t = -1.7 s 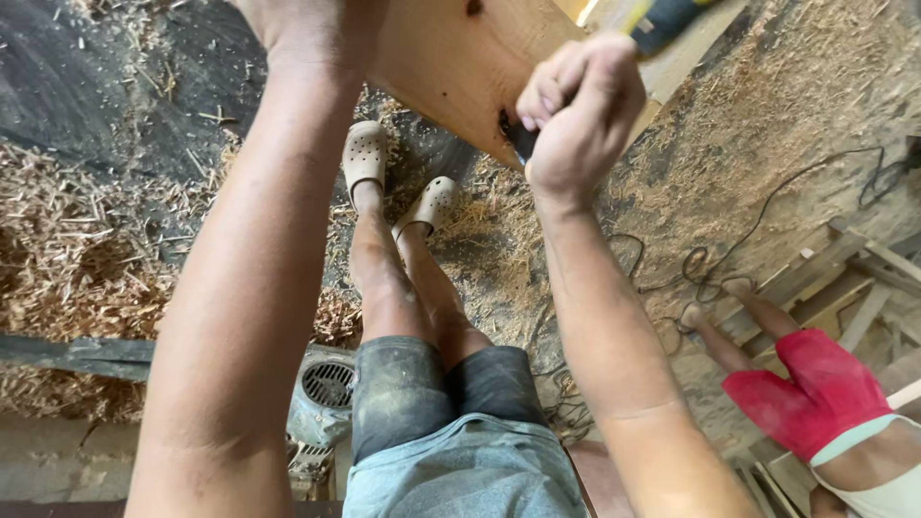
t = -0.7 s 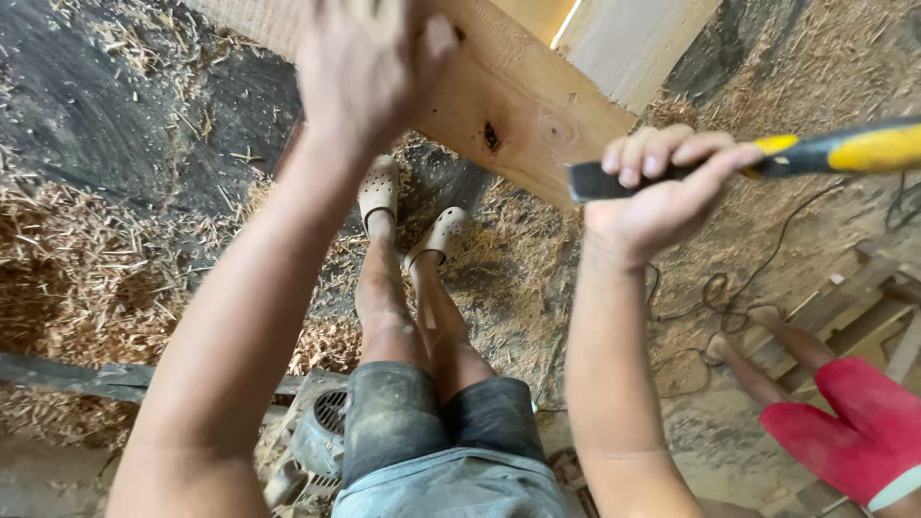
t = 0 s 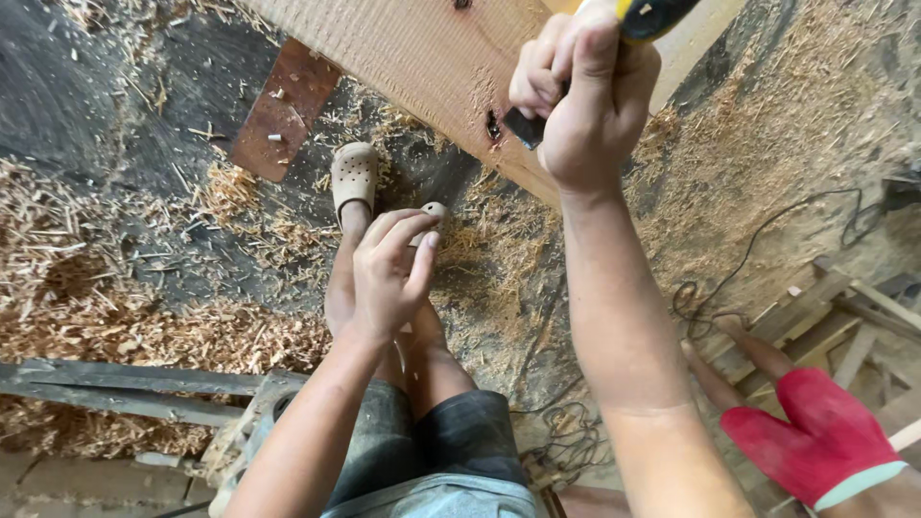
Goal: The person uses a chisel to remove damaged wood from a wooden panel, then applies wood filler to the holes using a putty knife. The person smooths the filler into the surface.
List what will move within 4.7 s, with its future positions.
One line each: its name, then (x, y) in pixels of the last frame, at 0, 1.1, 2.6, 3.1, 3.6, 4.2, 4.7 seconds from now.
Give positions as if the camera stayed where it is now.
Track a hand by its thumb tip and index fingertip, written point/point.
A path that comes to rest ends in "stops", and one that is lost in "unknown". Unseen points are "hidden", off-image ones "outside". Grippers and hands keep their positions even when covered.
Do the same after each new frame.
chisel with yellow and black handle: (640, 14) (691, 123) outside outside outside (399, 108) outside
left hand: (431, 232)/(431, 214) (454, 207)/(456, 197) (527, 178)/(486, 170) (550, 194)/(527, 169) (551, 191)/(528, 164) (548, 194)/(519, 166) (550, 189)/(506, 174)
right hand: (608, 38)/(568, 79) (676, 106)/(608, 129) outside/(604, 4) outside/(593, 28) (532, 11)/(524, 63) (401, 151)/(453, 139) outside

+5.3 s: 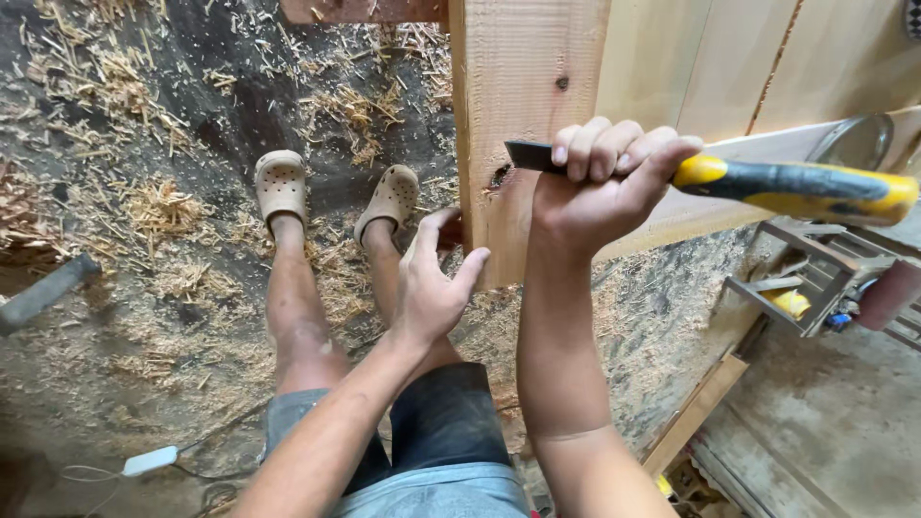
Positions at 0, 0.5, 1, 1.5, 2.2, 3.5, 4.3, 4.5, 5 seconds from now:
chisel with yellow and black handle: (699, 174) (670, 237) (688, 161) (641, 100) (757, 166) (514, 131) (687, 123) (657, 119) (663, 183)
left hand: (483, 252)/(453, 209) (483, 255)/(455, 208) (482, 254)/(458, 209) (484, 256)/(458, 209) (483, 279)/(453, 270) (472, 274)/(453, 243) (431, 269)/(420, 264) (424, 259)/(416, 243) (442, 241)/(457, 219)
right hand: (700, 152)/(633, 162) (672, 211)/(613, 205) (672, 157)/(622, 163) (610, 104)/(579, 145) (747, 155)/(679, 179) (492, 177)/(529, 185) (670, 133)/(607, 160) (619, 119)/(588, 155) (629, 163)/(588, 191)

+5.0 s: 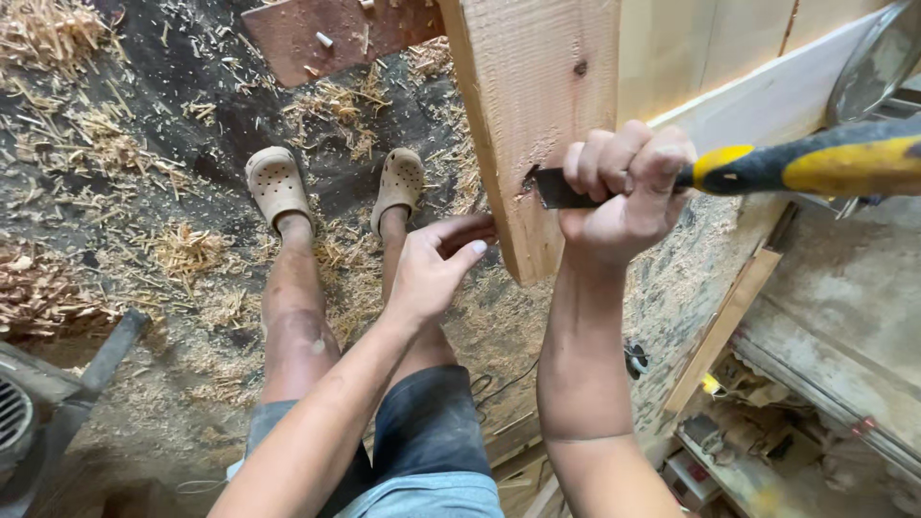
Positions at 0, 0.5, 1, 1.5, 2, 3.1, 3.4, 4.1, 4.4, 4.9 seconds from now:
chisel with yellow and black handle: (724, 170) (711, 235) (743, 164) (730, 158) (696, 209) (893, 115) (854, 18) outside (798, 88) (794, 110)
left hand: (481, 244)/(490, 216) (473, 249)/(487, 216) (474, 254)/(486, 216) (473, 247)/(485, 212) (469, 260)/(481, 222) (482, 85)/outside (523, 38)/outside (522, 46)/outside (504, 48)/outside (489, 24)/outside
right hand: (686, 159)/(636, 183) (696, 188)/(638, 211) (711, 159)/(651, 184) (699, 151)/(645, 179) (697, 185)/(644, 207) (886, 105)/(777, 144) outside/(737, 62) outside/(730, 19) (785, 71)/(710, 92) (775, 74)/(702, 98)

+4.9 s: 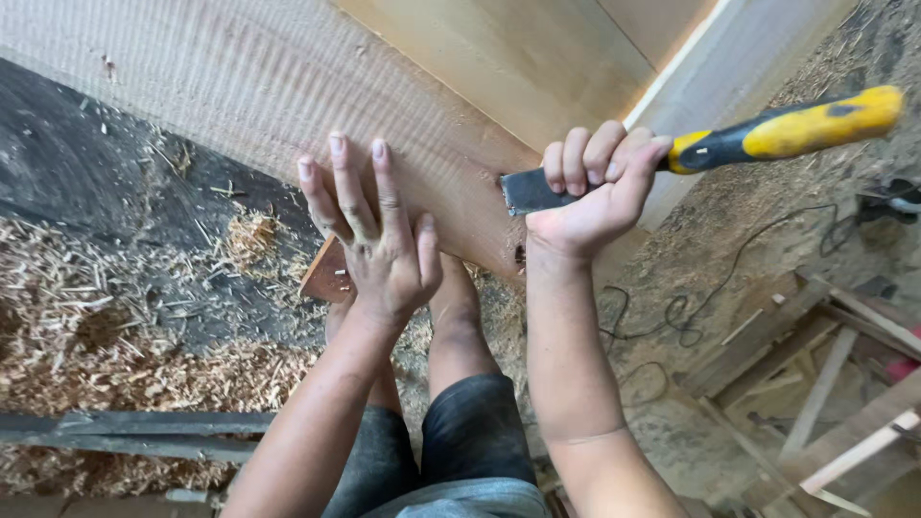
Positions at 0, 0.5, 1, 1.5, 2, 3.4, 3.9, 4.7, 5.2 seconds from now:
chisel with yellow and black handle: (695, 152) (782, 146) (671, 105) (587, 121) (564, 148) (649, 118) (609, 163) (750, 102) (832, 122)
left hand: (418, 218)/(378, 152) (501, 203)/(483, 161) (463, 232)/(455, 221) (454, 265)/(433, 268) (451, 255)/(430, 266) (462, 231)/(457, 224) (456, 234)/(451, 228) (502, 275)/(507, 208) (517, 287)/(527, 235)
right hand: (652, 138)/(604, 177) (745, 141)/(682, 173) (656, 137)/(607, 160) (560, 168)/(551, 175) (513, 186)/(519, 188) (606, 133)/(584, 158) (543, 177)/(552, 192) (718, 124)/(698, 172) (814, 171)/(724, 176)

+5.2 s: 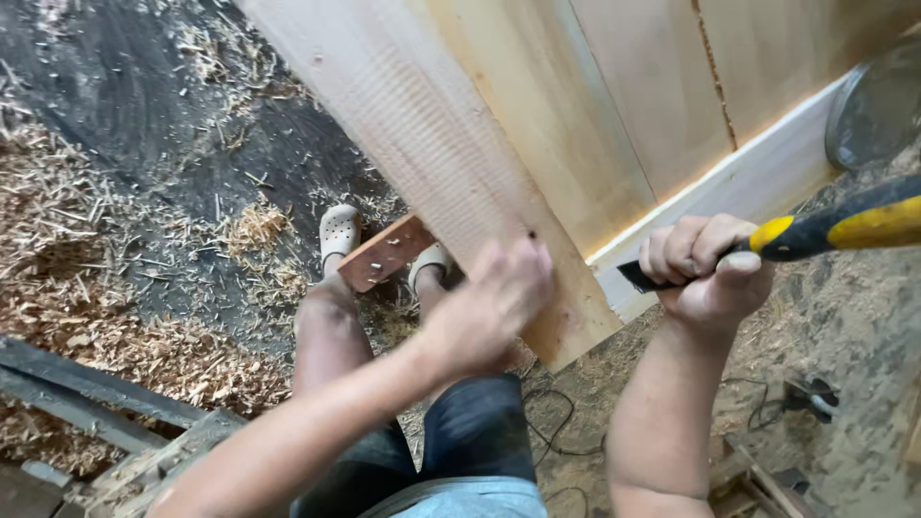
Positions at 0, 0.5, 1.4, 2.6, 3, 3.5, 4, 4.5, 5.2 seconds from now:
chisel with yellow and black handle: (774, 239) outside outside outside outside outside outside outside outside
left hand: (518, 319)/(543, 275) (291, 106)/(256, 32) outside outside outside outside outside (241, 11)/outside outside
right hand: (760, 260)/(703, 262) outside outside outside outside outside outside outside outside

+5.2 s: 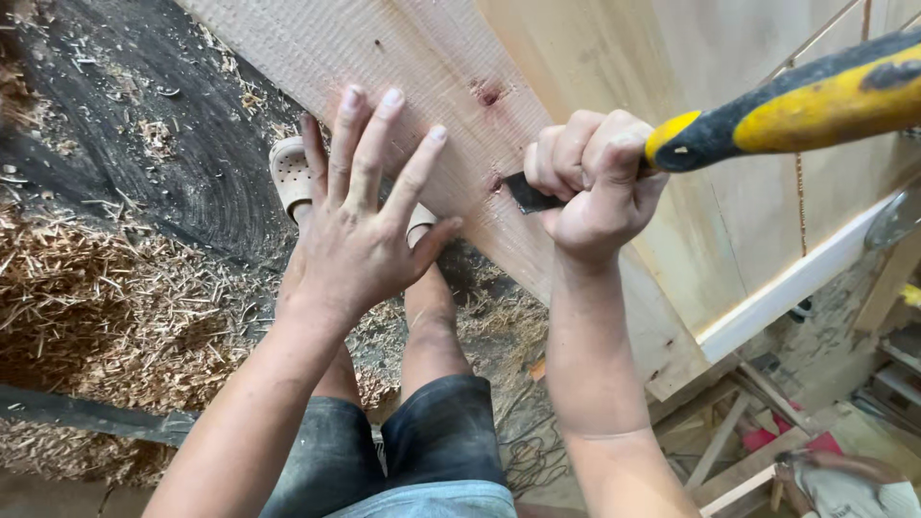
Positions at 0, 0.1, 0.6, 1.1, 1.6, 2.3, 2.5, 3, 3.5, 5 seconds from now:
chisel with yellow and black handle: (679, 142) (668, 146) (679, 103) (754, 183) (686, 172) (671, 170) (652, 157) (690, 150) (816, 217) hidden
left hand: (454, 223)/(438, 134) (453, 228)/(440, 133) (454, 239)/(440, 137) (493, 239)/(489, 141) (458, 265)/(458, 233) (444, 223)/(453, 198) (445, 221)/(453, 195) (442, 226)/(455, 206) (492, 323)/(525, 264) outside
right hand: (632, 143)/(596, 179) (613, 148)/(587, 178) (655, 102)/(601, 157) (722, 187)/(659, 216) (644, 174)/(600, 195) (628, 162)/(590, 184) (598, 156)/(578, 183) (664, 128)/(612, 177) (794, 196)/(721, 232) unknown

